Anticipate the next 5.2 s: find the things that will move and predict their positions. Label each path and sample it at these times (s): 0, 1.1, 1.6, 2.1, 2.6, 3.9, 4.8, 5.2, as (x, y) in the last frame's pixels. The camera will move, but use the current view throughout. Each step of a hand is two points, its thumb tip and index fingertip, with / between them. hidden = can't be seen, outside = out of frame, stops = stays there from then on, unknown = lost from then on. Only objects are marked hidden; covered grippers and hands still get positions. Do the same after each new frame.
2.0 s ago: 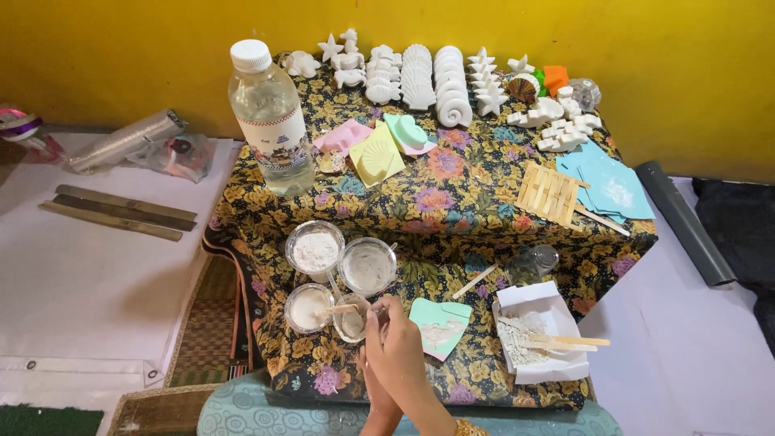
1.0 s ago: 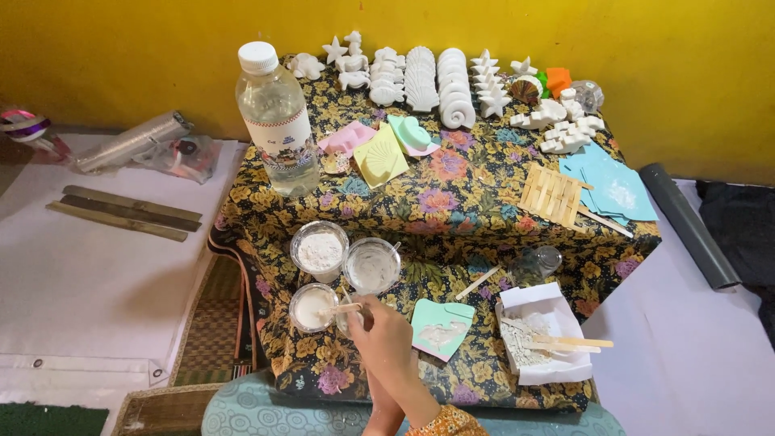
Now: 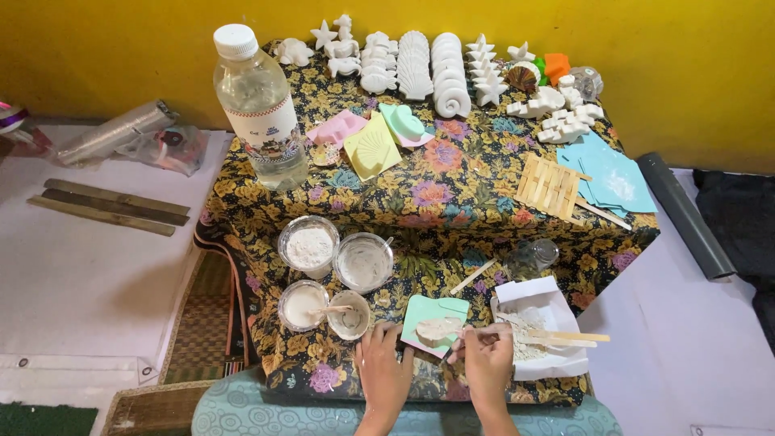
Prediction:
clear plastic spoon: (460, 329) (463, 327) (474, 334) (431, 333) (374, 349) (454, 341) (454, 341) (456, 334)
small plaster mixing cup: (349, 315) (349, 315) (349, 315) (349, 315) (370, 332) (368, 317) stops
left hand: (407, 346)/(402, 330) (406, 346)/(403, 330) (407, 346)/(402, 331) (373, 340)/(326, 326) (366, 341)/(350, 324) (392, 369)/(380, 366) (411, 357)/(400, 342) (405, 352)/(399, 337)
right hand: (468, 331)/(481, 334) (474, 329)/(482, 331) (482, 334)/(493, 336) (433, 340)/(438, 337) (378, 364)/(373, 359) (465, 344)/(459, 339) (462, 344)/(463, 340) (467, 339)/(461, 332)

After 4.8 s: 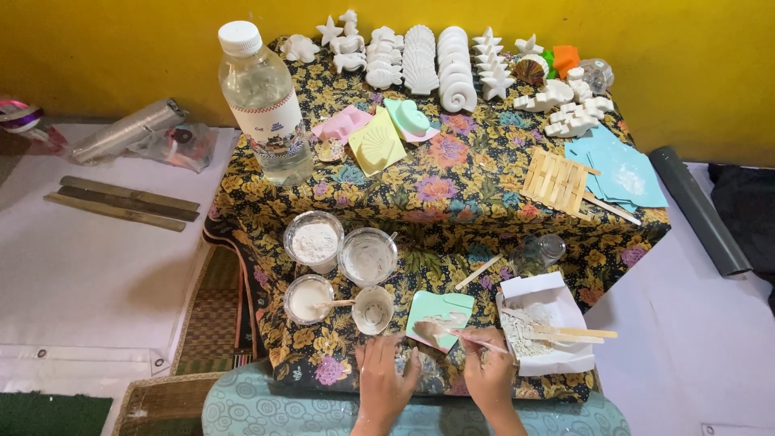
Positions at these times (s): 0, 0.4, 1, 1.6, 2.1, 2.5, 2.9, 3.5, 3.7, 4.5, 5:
clear plastic spoon: (458, 335) (461, 328) (454, 329) (457, 324) (458, 322) (458, 320) (461, 318) (459, 318) stops
left hand: (415, 351)/(404, 335) (409, 346)/(404, 330) (419, 352)/(414, 333) (418, 353)/(414, 333) (410, 347)/(401, 329) (408, 348)/(401, 332) (408, 348)/(401, 332) (432, 359)/(421, 329) (426, 358)/(418, 331) (423, 354)/(419, 336) (412, 350)/(405, 324)
right hand: (466, 338)/(467, 334) (472, 334)/(465, 327) (461, 333)/(454, 328) (464, 326)/(462, 321) (467, 323)/(454, 325) (468, 320)/(454, 322) (464, 311)/(453, 319) (464, 317)/(461, 318) (464, 318)/(463, 317) (464, 317)/(459, 317) (466, 312)/(467, 312)

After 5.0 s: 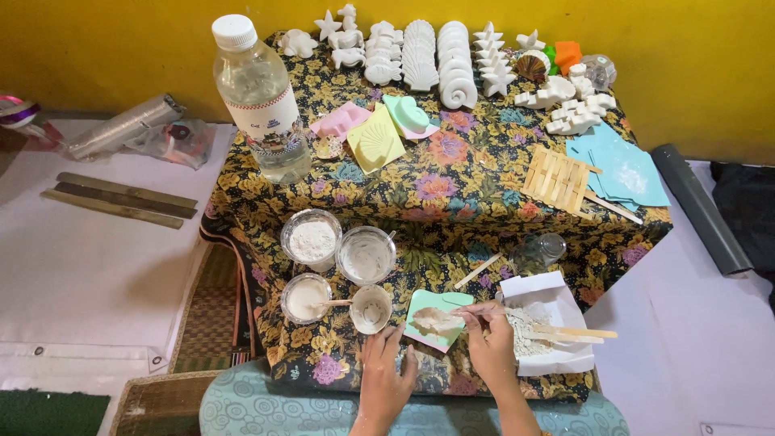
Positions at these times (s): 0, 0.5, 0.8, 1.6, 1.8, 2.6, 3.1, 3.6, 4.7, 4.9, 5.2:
clear plastic spoon: (453, 315) (458, 317) (460, 314) (432, 313) (445, 317) (481, 313) (378, 302) (388, 312) stops
mint green silicone mold with plaster: (437, 319) (437, 319) (437, 319) (437, 319) (437, 319) (437, 319) (437, 319) (438, 318) (452, 295) (445, 289) (445, 289)
left hand: (410, 350)/(403, 324) (406, 348)/(406, 348) (407, 348)/(403, 339) (405, 349)/(400, 338) (406, 348)/(401, 338) (406, 350)/(399, 336) (411, 354)/(397, 325) (418, 356)/(406, 325) (444, 302)/(451, 290) (440, 297)/(447, 285) (434, 295)/(446, 280)
right hand: (465, 312)/(465, 312) (469, 312)/(469, 312) (469, 311)/(468, 310) (435, 310)/(435, 309) (450, 312)/(451, 313) (498, 303)/(500, 299) (382, 314)/(389, 286) (454, 339)/(465, 321) (619, 235)/(615, 225) (594, 201)/(606, 242) (596, 201)/(579, 217)

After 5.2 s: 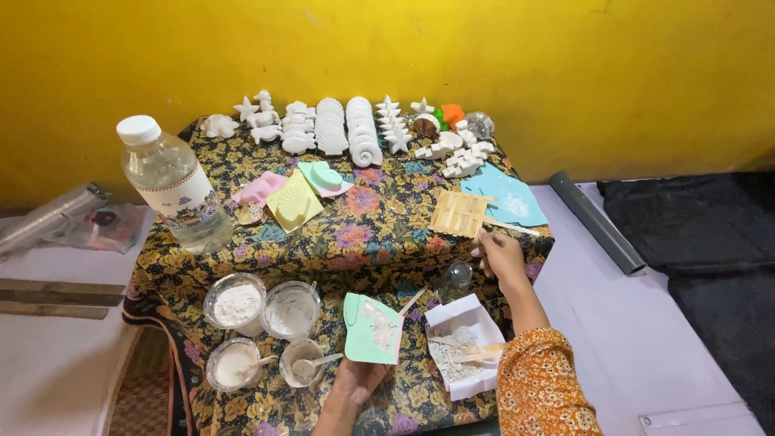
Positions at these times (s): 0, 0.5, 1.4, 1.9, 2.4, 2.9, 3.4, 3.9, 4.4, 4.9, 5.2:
popsicle-stick hand fan: (459, 213) (460, 217) (425, 327) (426, 323) (437, 328) (445, 304) (443, 294) (430, 303) (423, 318) (422, 328) (429, 307)
left hand: (364, 338)/(378, 322) (365, 339)/(382, 327) (357, 333)/(374, 324) (354, 329)/(372, 321) (356, 330)/(375, 324) (360, 367)/(380, 357) (356, 356)/(378, 344) (351, 327)/(375, 318) stops
right hand: (481, 229)/(473, 245) (517, 231)/(516, 238) (512, 302)/(511, 306) (514, 309)/(504, 307) (525, 319)/(513, 324) (516, 322)/(507, 324) (507, 323)/(498, 324) (506, 327)/(497, 326) (511, 324)/(501, 324) (513, 325)/(505, 323) (515, 321)/(506, 320)

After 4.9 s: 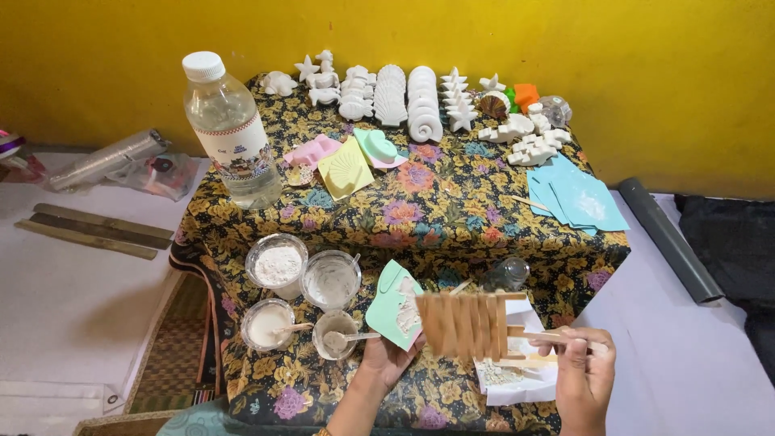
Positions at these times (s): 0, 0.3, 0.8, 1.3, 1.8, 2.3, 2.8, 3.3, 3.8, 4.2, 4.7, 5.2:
popsicle-stick hand fan: (464, 325) (476, 303) (465, 336) (465, 349) (463, 370) (456, 356) (463, 332) (476, 314) (485, 301) (452, 369) (455, 351) (455, 335)
right hand: (576, 341)/(566, 337) (580, 336)/(568, 333) (581, 341)/(561, 341) (583, 344)/(564, 343) (573, 348)/(550, 347) (574, 350)/(560, 348) (569, 349)/(554, 346) (568, 341)/(549, 341) (565, 334)/(540, 332) (564, 344)/(552, 343) (571, 345)/(559, 341) (565, 347)/(554, 345)

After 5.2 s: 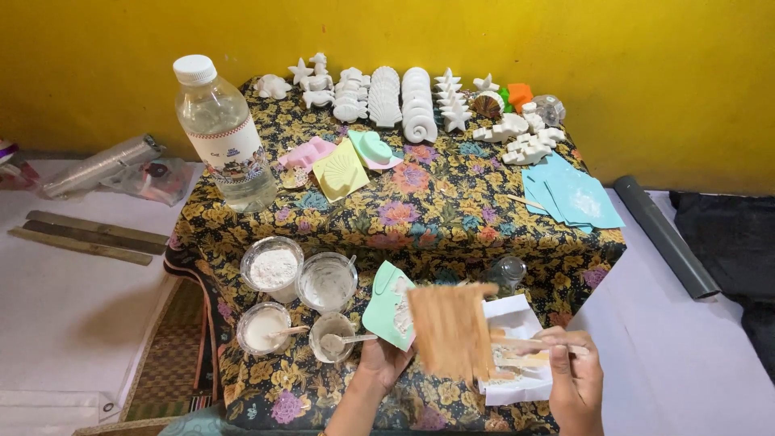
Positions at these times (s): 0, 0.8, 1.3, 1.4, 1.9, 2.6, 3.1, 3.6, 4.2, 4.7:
popsicle-stick hand fan: (451, 333) (453, 332) (488, 294) (442, 365) (471, 317) (449, 354) (459, 389) (461, 328) (447, 361) (463, 325)

